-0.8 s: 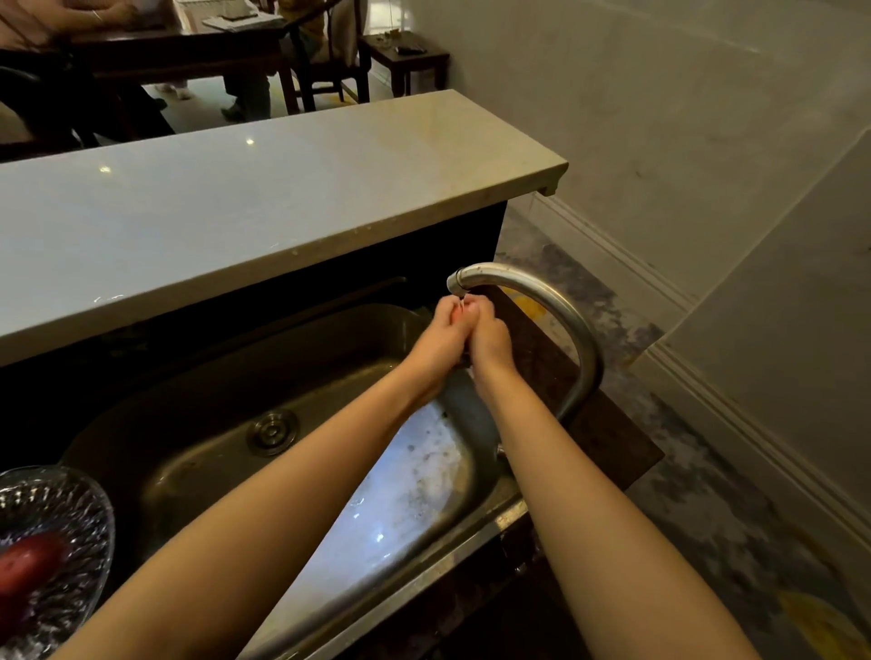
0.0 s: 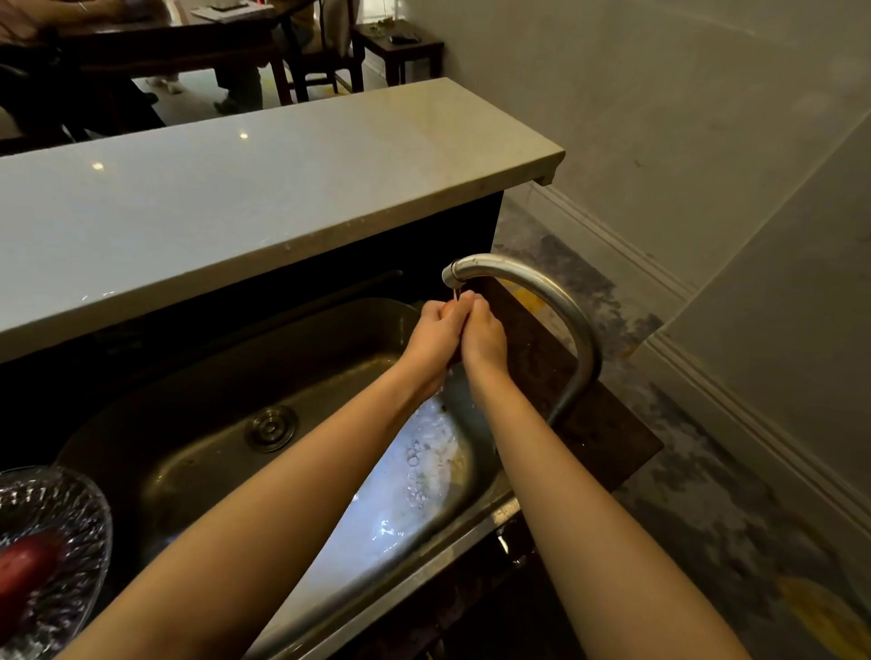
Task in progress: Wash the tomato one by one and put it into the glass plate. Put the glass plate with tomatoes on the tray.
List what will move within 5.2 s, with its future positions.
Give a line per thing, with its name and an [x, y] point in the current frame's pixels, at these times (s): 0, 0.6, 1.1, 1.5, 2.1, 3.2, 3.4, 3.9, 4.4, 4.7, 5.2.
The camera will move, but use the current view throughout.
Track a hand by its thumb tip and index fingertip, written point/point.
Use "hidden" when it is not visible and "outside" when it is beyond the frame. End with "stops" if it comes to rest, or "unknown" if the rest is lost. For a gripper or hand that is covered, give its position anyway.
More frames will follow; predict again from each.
red tomato: [460, 322] [462, 334] [472, 334] [455, 341] [207, 417] hidden hidden hidden hidden hidden hidden
glass plate: [48, 558] [48, 558] [48, 558] [48, 558] [48, 558] [99, 555] [148, 520] [333, 450] [347, 454] [344, 439] [198, 468]
red tomato: [30, 559] [30, 559] [30, 559] [30, 559] [30, 559] [41, 552] [95, 511] [297, 422] [293, 432] [278, 421] [120, 445]
left hand: [465, 293]/[469, 309] [446, 303]/[474, 323] [454, 297]/[483, 328] [481, 350]/[464, 332] [230, 422]/[212, 402] [25, 568]/outside [79, 535]/[40, 509] [278, 434]/[270, 426] [274, 435]/[287, 433] [250, 425]/[272, 422] [99, 460]/[67, 458]
right hand: [470, 295]/[454, 301] [496, 406]/[498, 397] [505, 415]/[499, 403] [497, 423]/[495, 421] [223, 442]/[215, 404] [87, 525]/[74, 555] [121, 502]/[105, 531] [300, 423]/[295, 453] [300, 431]/[293, 453] [267, 408]/[265, 423] [141, 427]/[150, 460]

